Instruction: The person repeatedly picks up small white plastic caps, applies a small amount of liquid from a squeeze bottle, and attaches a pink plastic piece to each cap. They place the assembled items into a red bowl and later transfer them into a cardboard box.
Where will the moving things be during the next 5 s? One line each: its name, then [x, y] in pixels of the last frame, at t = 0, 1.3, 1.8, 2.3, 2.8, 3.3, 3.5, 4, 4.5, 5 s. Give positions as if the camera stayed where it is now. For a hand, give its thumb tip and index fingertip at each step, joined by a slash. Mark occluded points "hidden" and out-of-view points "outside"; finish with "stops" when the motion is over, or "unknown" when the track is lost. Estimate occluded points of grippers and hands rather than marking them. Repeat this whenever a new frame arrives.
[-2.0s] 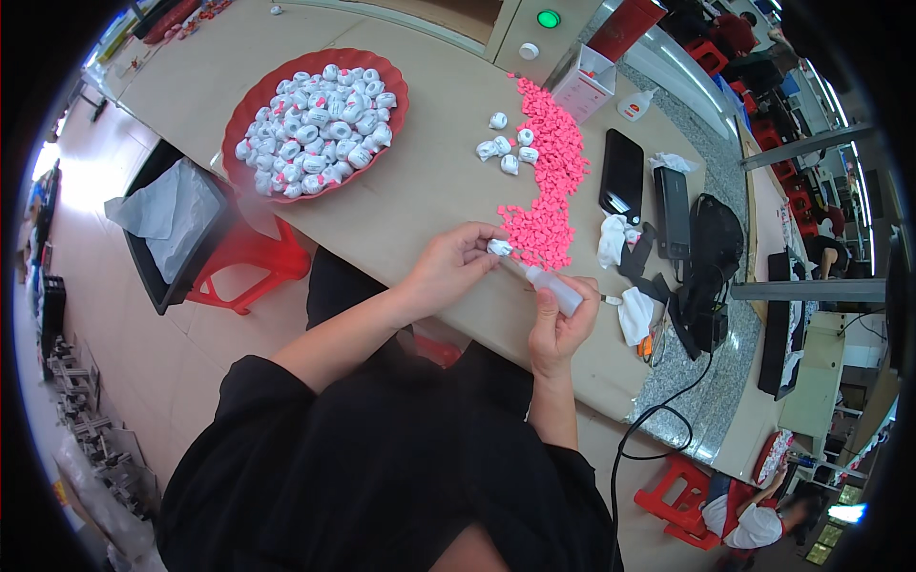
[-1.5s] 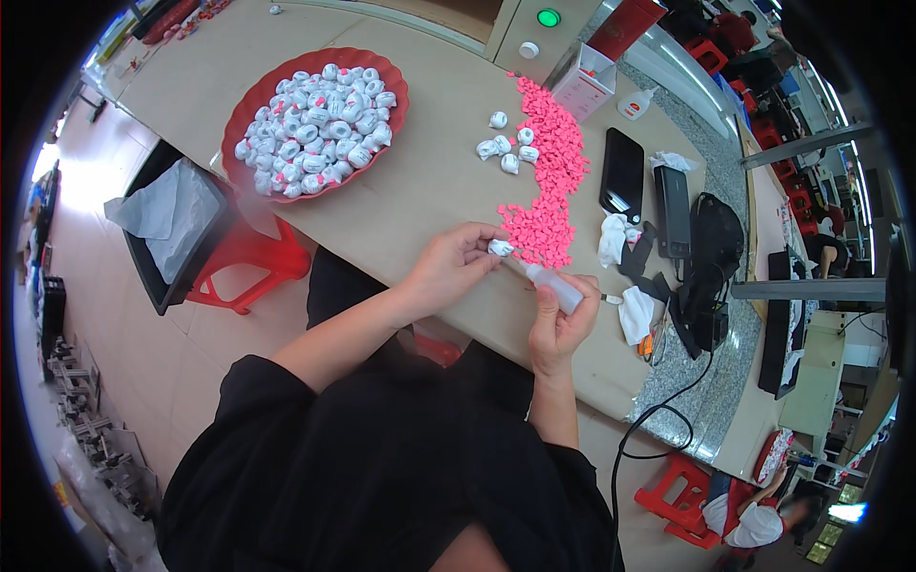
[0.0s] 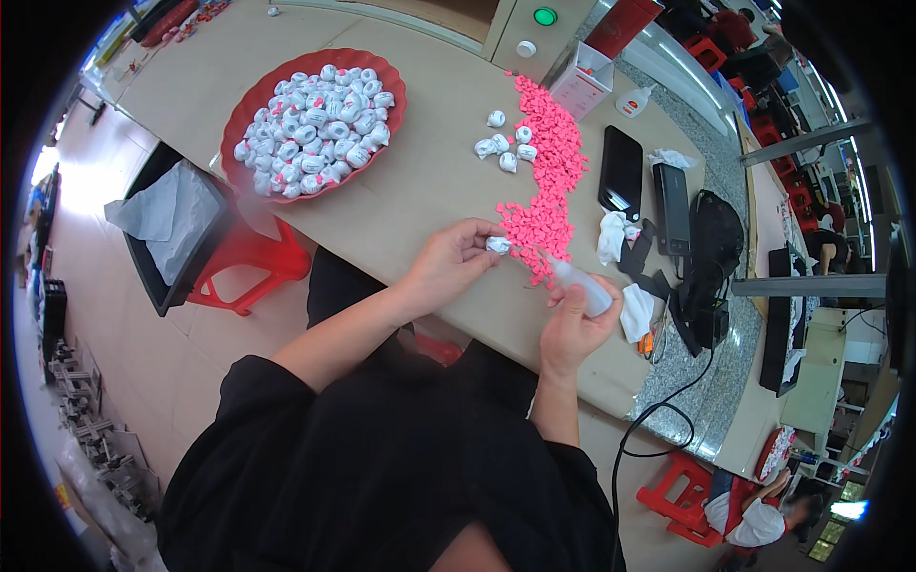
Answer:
translucent squeeze bottle: [581, 286] [583, 306] [550, 282] [548, 279] [538, 289] [535, 285] [546, 276] [530, 285] [541, 281] [541, 284]
tiny pink plastic piece: hidden [548, 278] [507, 264] [509, 267] [503, 261] [508, 258] stops
left hand: [496, 257]/[503, 236] [498, 262]/[509, 242] [498, 266]/[515, 249] [496, 269]/[513, 255] [499, 257]/[510, 246] stops
right hand: [575, 284]/[590, 276] [554, 285]/[554, 278] [515, 267]/[521, 262] [511, 266]/[518, 260] [509, 268]/[511, 258] [512, 266]/[514, 259] [516, 261]/[514, 258] [509, 264]/[513, 256] [514, 259]/[514, 256] [516, 261]/[518, 255]

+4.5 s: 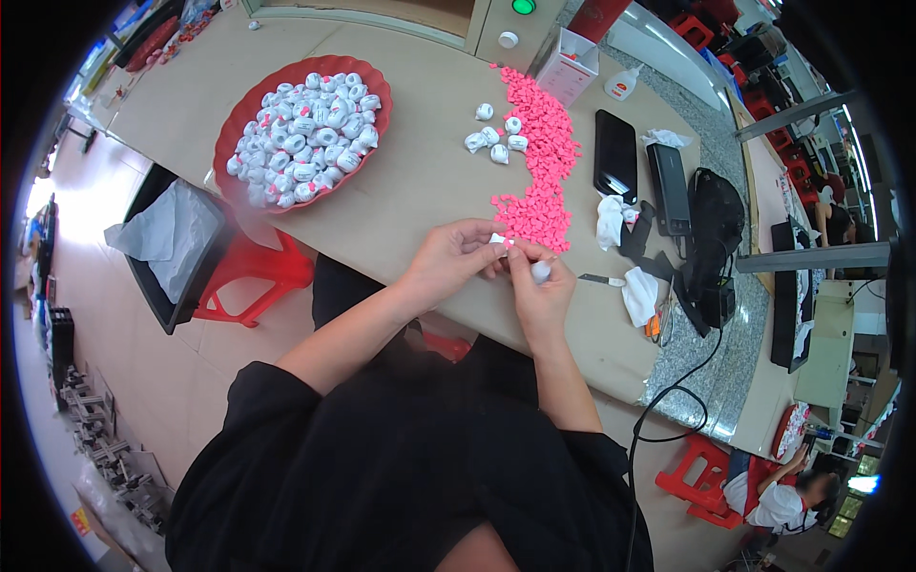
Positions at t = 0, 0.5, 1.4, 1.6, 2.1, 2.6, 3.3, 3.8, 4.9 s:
translucent squeeze bottle: [541, 270] [541, 273] [540, 261] [547, 262] [574, 258] [554, 271] stops
small white plastic cap: [474, 142] [474, 142] [474, 142] [470, 138] [488, 234] stops
left hand: [500, 247]/[509, 234] [501, 242]/[510, 236] [463, 147]/[472, 127] [469, 145]/[476, 125] [490, 247]/[492, 225] stops
right hand: [513, 251]/[513, 247] [514, 252]/[516, 246] [546, 249]/[546, 237] [549, 253]/[548, 237] [570, 257]/[579, 242] [542, 272]/[559, 259] unknown

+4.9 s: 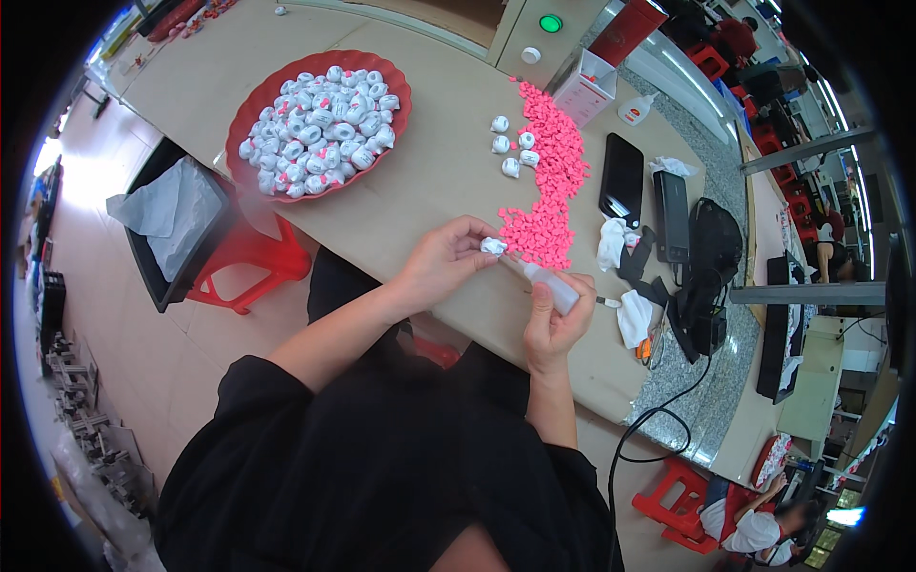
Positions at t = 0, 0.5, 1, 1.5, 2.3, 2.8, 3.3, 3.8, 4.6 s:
translucent squeeze bottle: [552, 286] [553, 288] [569, 288] [601, 289] [561, 291] [574, 283] [549, 285] [545, 284] [520, 292]
small white plastic cap: [492, 246] [492, 246] [492, 245] [490, 244] [491, 247] [495, 250] [499, 257] [498, 264] [486, 258]
tiny pink plastic piece: hidden hidden hidden hidden hidden [545, 262] [505, 266] [505, 270] [492, 264]
right hand: [538, 284]/[560, 275] [535, 286]/[557, 276] [562, 285]/[576, 276] [590, 293]/[603, 278] [551, 283]/[560, 279] [547, 262]/[544, 259] [510, 269]/[517, 259] [510, 269]/[515, 262] [496, 272]/[502, 262]

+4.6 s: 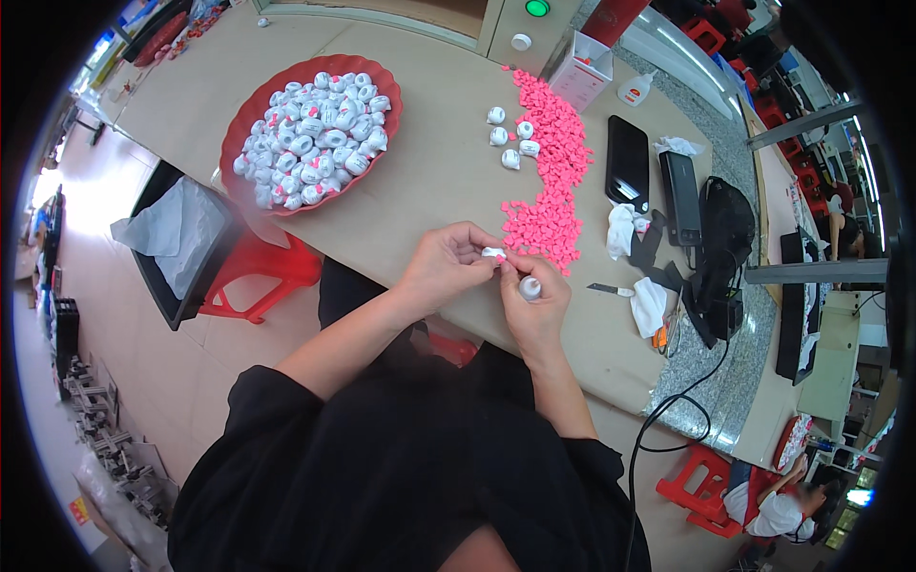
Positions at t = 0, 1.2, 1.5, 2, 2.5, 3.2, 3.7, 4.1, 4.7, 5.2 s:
translucent squeeze bottle: [530, 287] [541, 279] [539, 269] [563, 258] [565, 276] [558, 277] stops
small white plastic cap: [511, 159] [511, 159] [511, 159] [513, 173] [497, 240] stops
left hand: [492, 261]/[500, 248] [486, 244]/[492, 226] [350, 137]/[351, 117] [514, 171]/[519, 162] [496, 253]/[504, 231] [493, 252]/[502, 233] unknown
right hand: [504, 269]/[509, 258] [511, 260]/[519, 248] [536, 258]/[546, 241] [559, 262]/[574, 241] [556, 276]/[572, 262] unknown

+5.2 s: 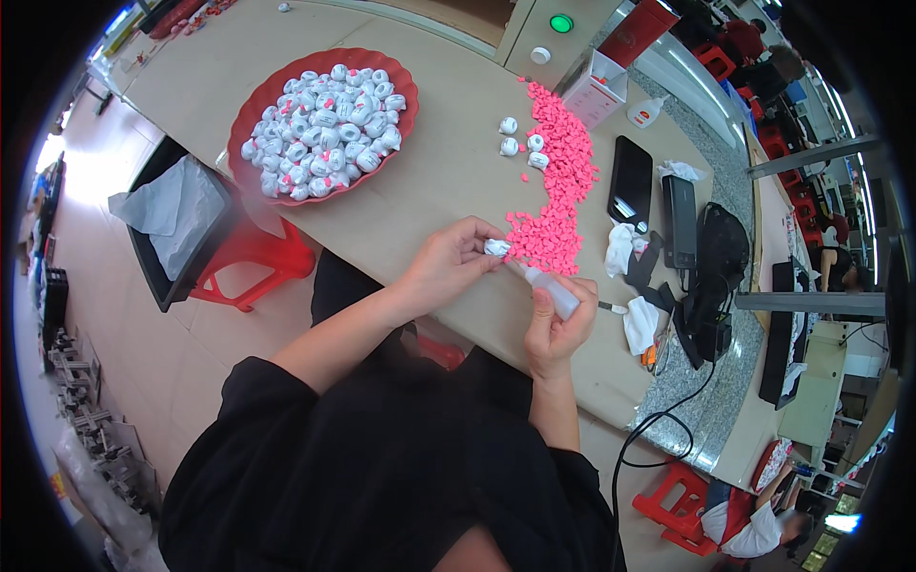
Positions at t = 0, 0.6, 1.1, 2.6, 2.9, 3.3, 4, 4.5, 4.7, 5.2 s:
translucent squeeze bottle: [552, 292] [549, 291] [565, 291] [589, 285] [601, 288] [604, 307] [595, 299] [551, 290] [550, 286] [545, 280]
tiny pink plastic piece: hidden hidden hidden hidden hidden hidden [562, 279] [507, 267] stops
right hand: [538, 288]/[560, 279] [536, 290]/[556, 279] [556, 289]/[570, 279] [575, 286]/[591, 275] [586, 291]/[614, 273] [581, 298]/[594, 290] [563, 282]/[566, 276] [515, 271]/[519, 265] [514, 272]/[519, 265] [508, 267]/[515, 259]

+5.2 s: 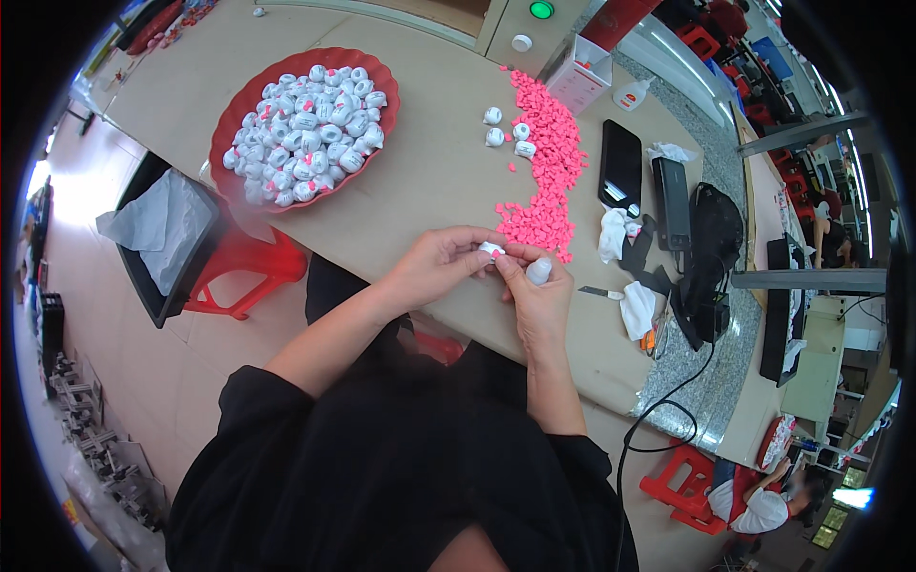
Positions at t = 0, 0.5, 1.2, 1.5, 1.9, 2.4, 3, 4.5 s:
translucent squeeze bottle: [538, 270] [516, 285] [539, 268] [531, 274] [524, 278] [542, 271] [537, 262] [563, 283]
small white plastic cap: [491, 250] [484, 250] [492, 250] [489, 247] [486, 246] [427, 189] hidden hidden
small white plastic cap: [495, 137] [495, 137] [495, 137] [495, 137] [495, 137] [495, 137] [488, 152] [494, 247]
tiny pink plastic piece: [495, 255] [489, 256] [500, 250] [496, 251] [494, 251] [438, 184] hidden hidden
left hand: [489, 260]/[503, 244] [484, 256]/[499, 242] [492, 252]/[501, 243] [491, 256]/[501, 239] [493, 253]/[502, 240] [425, 194]/[426, 177] [492, 160]/[494, 144] [491, 258]/[502, 238]
right hand: [500, 259]/[506, 250] [494, 267]/[500, 260] [505, 256]/[504, 251] [501, 257]/[503, 253] [499, 257]/[502, 253] [523, 253]/[527, 246] [540, 263]/[549, 243] [554, 283]/[568, 270]

